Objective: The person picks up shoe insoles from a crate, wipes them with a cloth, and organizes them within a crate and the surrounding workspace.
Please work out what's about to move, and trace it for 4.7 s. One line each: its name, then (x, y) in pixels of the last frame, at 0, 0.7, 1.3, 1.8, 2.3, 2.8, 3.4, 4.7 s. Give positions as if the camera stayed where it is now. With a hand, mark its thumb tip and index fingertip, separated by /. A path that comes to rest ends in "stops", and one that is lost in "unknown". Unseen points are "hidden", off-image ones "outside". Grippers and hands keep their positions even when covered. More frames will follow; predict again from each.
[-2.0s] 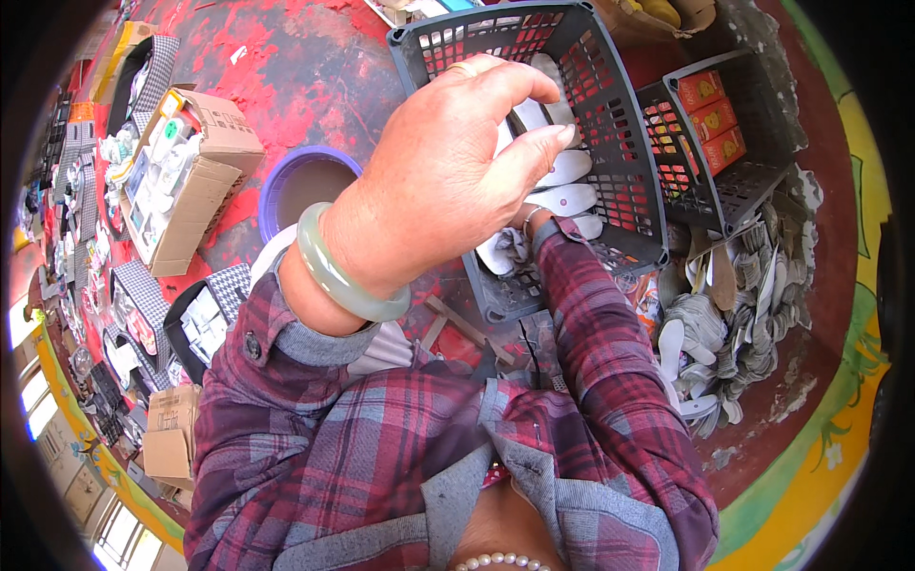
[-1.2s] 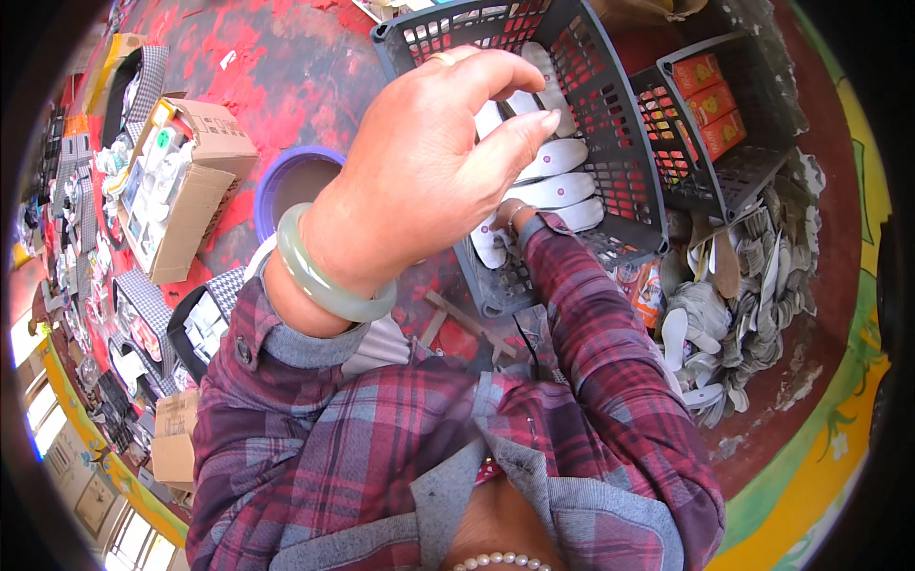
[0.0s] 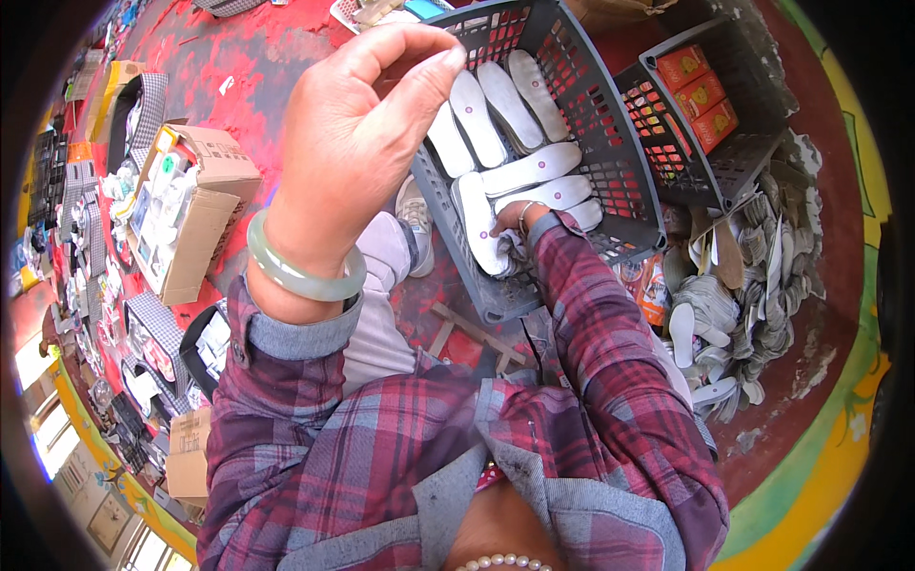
grey cloth: (512, 248) (517, 247) (504, 243) (508, 249) (491, 244) (494, 246) (498, 249) hidden
stack of white insoles with purple logo: (479, 223) (487, 220) (479, 220) (483, 223) (480, 233) (490, 244) (493, 254) hidden
left hand: (449, 64)/(456, 51) (467, 73)/(473, 59) (489, 85)/(486, 69) (497, 81)/(494, 69) (510, 102)/(508, 86) (513, 114)/(512, 93) (514, 118)/(513, 98) (521, 133)/(520, 111)
right hand: (493, 238)/(501, 230) (499, 239)/(504, 228) (494, 242)/(499, 232) (494, 237)/(498, 227) (484, 232)/(493, 224) (480, 199)/(484, 195) (497, 248)/(486, 229) (504, 236)/(509, 229)

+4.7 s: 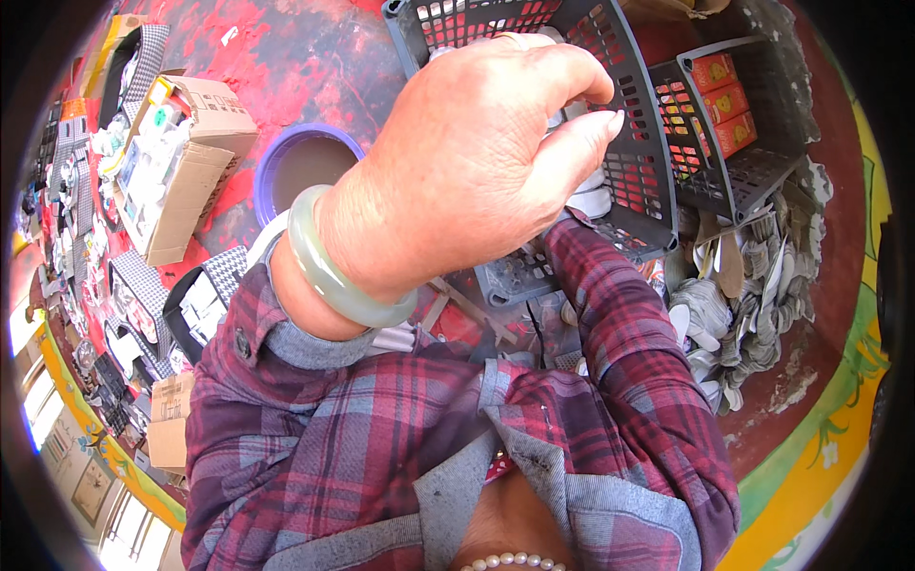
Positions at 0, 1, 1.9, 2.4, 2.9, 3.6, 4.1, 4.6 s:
grey cloth: hidden hidden (638, 236) (710, 330) (631, 285) (744, 238) (720, 242) hidden
stack of white insoles with purple logo: hidden (497, 238) (580, 197) (662, 133) (698, 168) (699, 163) (717, 193) (707, 285)
left hand: (593, 125)/(595, 100) (591, 125)/(604, 99) (565, 202)/(588, 140) (670, 186)/(674, 155) (700, 190)/(660, 135) (688, 130)/(717, 132) (705, 160)/(731, 170) (687, 242)/(708, 278)
right hand: (509, 213)/(514, 206) (497, 213)/(504, 202) (607, 203)/(597, 186) (745, 295)/(744, 239) (690, 218)/(662, 174) (795, 225)/(772, 200) (767, 232)/(771, 186) (780, 306)/(774, 245)

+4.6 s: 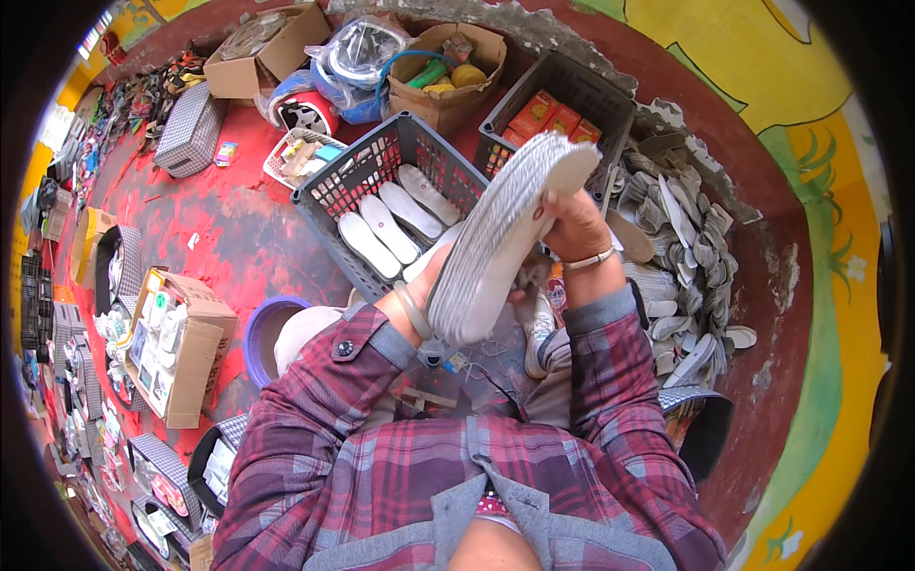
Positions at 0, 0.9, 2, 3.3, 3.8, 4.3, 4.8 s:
grey cloth: hidden hidden hidden (293, 170) (319, 177) (347, 178) (338, 179)
stack of white insoles with purple logo: (506, 236) (492, 244) (444, 190) (424, 318) (417, 315) stops
left hand: (478, 225)/(517, 234) (486, 251)/(502, 242) (435, 179)/(450, 177) (261, 167)/(277, 154) (294, 155)/(311, 148) (325, 156)/(341, 151) (316, 163)/(332, 157)
right hand: (551, 197)/(527, 176) (546, 171)/(555, 143) (457, 216)/(455, 202) (432, 324)/(436, 318) (422, 322)/(435, 315) (435, 317)/(438, 318) (447, 345)/(450, 343)

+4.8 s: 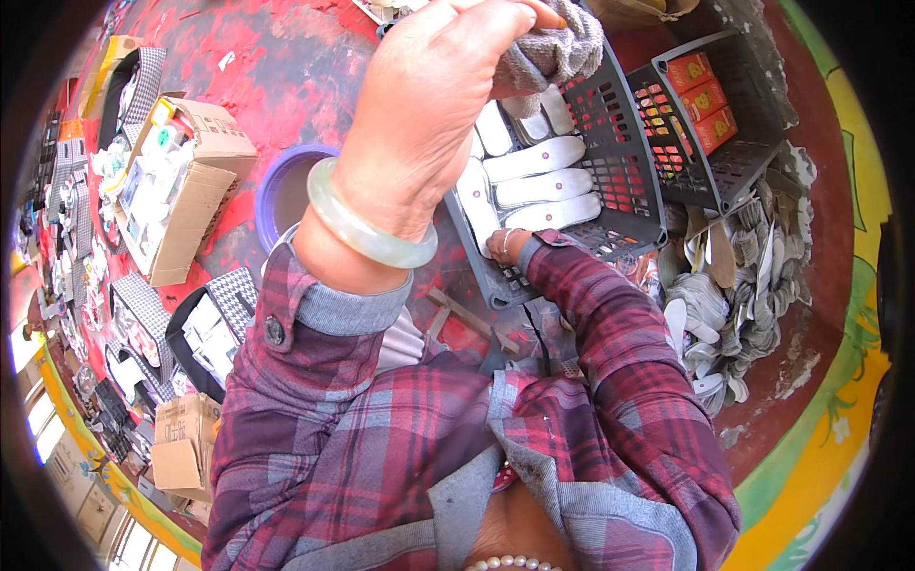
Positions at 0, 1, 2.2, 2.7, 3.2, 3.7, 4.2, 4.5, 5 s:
grey cloth: (550, 54) (543, 39) outside outside (439, 4) (454, 11) (467, 24) (473, 20) (481, 27)
left hand: (521, 1)/(553, 10) (508, 16)/(541, 18) outside outside outside outside outside outside outside
right hand: (496, 256)/(498, 254) (478, 182)/(464, 164) (467, 161)/(462, 163) (475, 160)/(470, 161) (444, 151)/(447, 126) (474, 161)/(470, 154) (499, 205)/(504, 209) (483, 216)/(486, 218) (479, 213)/(488, 215)

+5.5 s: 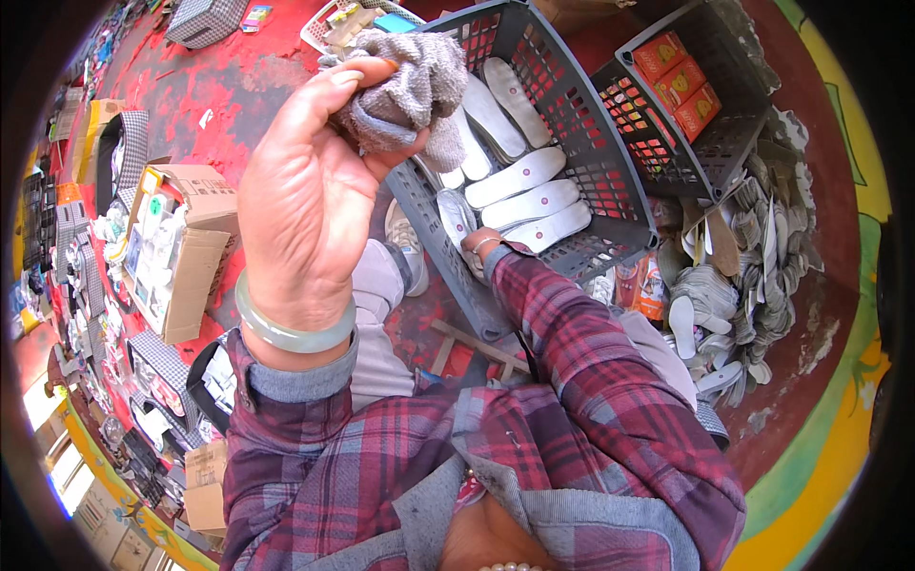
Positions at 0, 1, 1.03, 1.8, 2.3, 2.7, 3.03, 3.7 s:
grey cloth: (403, 94) (590, 134) (593, 137) (621, 175) (648, 167) (439, 52) (521, 124) hidden
stack of white insoles with purple logo: (459, 227) (763, 360) (761, 371) (648, 348) (661, 330) (706, 248) (624, 145) (573, 106)
left hand: (322, 86)/(365, 62) (561, 95)/(582, 96) (568, 100)/(587, 103) (619, 148)/(623, 150) (636, 134)/(647, 136) (379, 12)/(405, 9) (574, 62)/(590, 86) (562, 64)/(568, 51)
right hand: (460, 246)/(472, 241) (757, 376)/(759, 357) (754, 383)/(755, 366) (648, 348)/(644, 342) (656, 334)/(657, 330) (705, 272)/(704, 248) (644, 189)/(616, 148) (691, 165)/(639, 142)

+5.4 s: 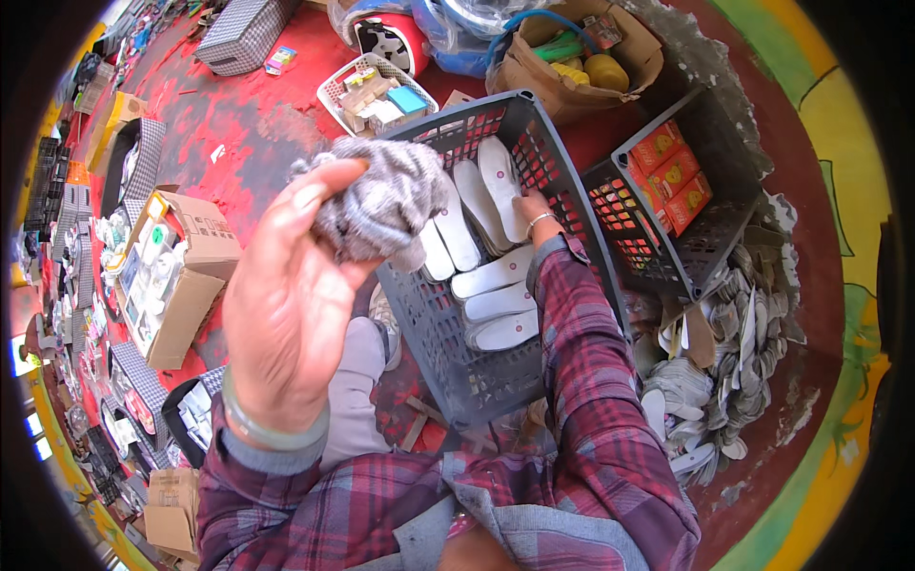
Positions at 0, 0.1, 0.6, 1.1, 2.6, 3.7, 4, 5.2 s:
grey cloth: (377, 200) (388, 204) (417, 223) (433, 239) (626, 388) (647, 417) (688, 435) hidden
tied bundle of white insoles: (653, 413) (653, 413) (653, 413) (653, 413) (645, 384) (683, 401) (725, 409) (573, 390)
left hand: (291, 196)/(351, 167) (299, 205)/(361, 174) (312, 233)/(380, 200) (327, 234)/(392, 201) (635, 364)/(633, 350) (621, 358)/(620, 343) (636, 369)/(635, 354) (588, 407)/(603, 340)
right hand: (513, 199)/(517, 196) (513, 201)/(518, 196) (502, 209)/(502, 185) (510, 217)/(501, 189) (664, 379)/(658, 388) (679, 413)/(686, 402) (726, 434)/(739, 408) (659, 374)/(666, 369)

